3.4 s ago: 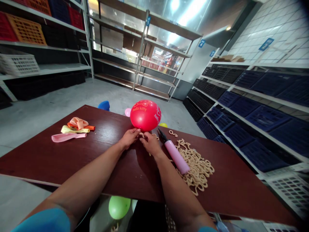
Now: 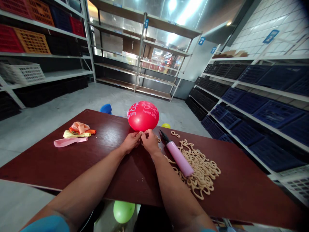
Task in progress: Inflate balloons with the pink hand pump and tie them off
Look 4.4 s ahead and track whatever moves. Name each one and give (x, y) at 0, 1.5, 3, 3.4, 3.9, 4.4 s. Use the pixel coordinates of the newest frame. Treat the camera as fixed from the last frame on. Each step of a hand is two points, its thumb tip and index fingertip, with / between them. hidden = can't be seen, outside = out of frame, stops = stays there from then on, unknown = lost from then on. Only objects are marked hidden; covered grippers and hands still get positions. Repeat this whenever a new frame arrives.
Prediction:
red Hello Kitty balloon: (143, 117) (140, 117) (140, 108) (135, 119) stops
peach balloon: (80, 127) (80, 127) (80, 127) (80, 127) (92, 126) (105, 125)
tan S-shaped balloon clip: (142, 133) (143, 139) (142, 128) (138, 120) hidden hidden
left hand: (144, 132)/(141, 138) (144, 132)/(142, 138) (141, 125)/(140, 129) (123, 129)/(122, 126) unknown
right hand: (143, 133)/(144, 135) (145, 130)/(146, 133) (144, 133)/(145, 131) (142, 133)/(144, 131) (141, 134)/(142, 132) (138, 133)/(138, 129)

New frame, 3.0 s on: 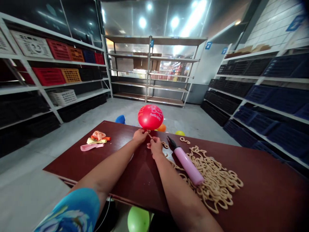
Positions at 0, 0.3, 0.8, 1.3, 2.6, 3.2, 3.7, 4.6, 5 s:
red Hello Kitty balloon: (151, 117) (147, 127) stops
peach balloon: (98, 135) (98, 135) (107, 134) (117, 132) (131, 135) (129, 136) (129, 136) (125, 135) (119, 135)
pink hand pump: (186, 164) (186, 164) (186, 164) (186, 164) (182, 161) (166, 165) (162, 163) (150, 149) (147, 148)
tan S-shaped balloon clip: (150, 135) (146, 127) hidden hidden hidden hidden hidden hidden hidden
left hand: (148, 132)/(148, 136) (132, 136)/(132, 134) unknown
right hand: (151, 140)/(153, 138) (150, 140)/(152, 138) (149, 141)/(150, 139) (145, 139)/(146, 136) (164, 140)/(167, 138) (166, 175)/(167, 159) (161, 173)/(162, 158) (151, 158)/(153, 144) (150, 160)/(153, 142)

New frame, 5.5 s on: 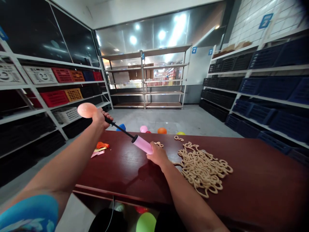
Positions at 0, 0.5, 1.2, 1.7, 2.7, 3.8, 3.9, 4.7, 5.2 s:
peach balloon: (87, 110) (116, 118) (102, 102) (97, 97) (85, 89) (93, 94) (101, 99) (92, 93) (103, 101)
left hand: (105, 109)/(103, 114) (128, 118)/(129, 125) (119, 104)/(118, 112) (117, 102)/(116, 108) (112, 97)/(110, 105) (116, 100)/(115, 107) (122, 106)/(121, 113) (116, 101)/(115, 108) (125, 110)/(123, 117)

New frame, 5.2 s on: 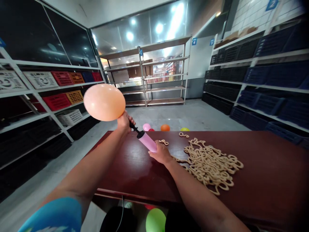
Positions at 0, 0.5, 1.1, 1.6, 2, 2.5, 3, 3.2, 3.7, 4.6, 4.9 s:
peach balloon: (104, 102) (103, 102) (79, 88) (112, 109) (78, 87) (112, 109) (78, 86) (93, 99) (96, 96) (96, 97) (79, 89)
left hand: (127, 109)/(126, 117) (126, 109)/(125, 117) (113, 99)/(111, 106) (132, 116)/(131, 123) (112, 100)/(110, 106) (132, 116)/(132, 124) (113, 99)/(111, 105) (121, 108)/(119, 113) (124, 108)/(121, 114) (124, 109)/(122, 115) (114, 101)/(113, 108)

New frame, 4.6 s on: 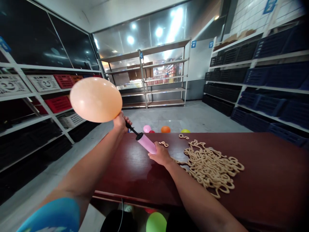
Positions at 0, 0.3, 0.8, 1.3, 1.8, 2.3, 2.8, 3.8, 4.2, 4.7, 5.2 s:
peach balloon: (96, 100) (80, 92) (103, 106) (85, 101) (96, 103) (93, 113) (96, 109) (82, 99) (92, 108) (78, 96) (101, 109)
left hand: (124, 111)/(122, 117) (115, 103)/(113, 110) (128, 116)/(127, 122) (118, 109)/(117, 116) (123, 114)/(122, 120) (124, 117)/(122, 124) (126, 115)/(123, 123) (114, 110)/(112, 116) (122, 115)/(119, 122) (115, 109)/(111, 114) (127, 120)/(124, 125)

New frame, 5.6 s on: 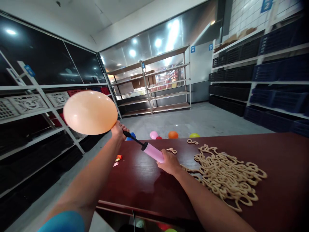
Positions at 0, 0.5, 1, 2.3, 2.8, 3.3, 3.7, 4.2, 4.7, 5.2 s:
peach balloon: (90, 113) (104, 120) (85, 119) (95, 119) (105, 120) (98, 121) (108, 124) (85, 117) (104, 117) (91, 123)
left hand: (122, 122)/(119, 127) (131, 126)/(129, 132) (118, 123)/(115, 128) (125, 123)/(123, 128) (130, 127)/(127, 132) (126, 126)/(124, 131) (132, 129)/(130, 135) (117, 121)/(115, 126) (129, 125)/(127, 130) (121, 126)/(119, 131)

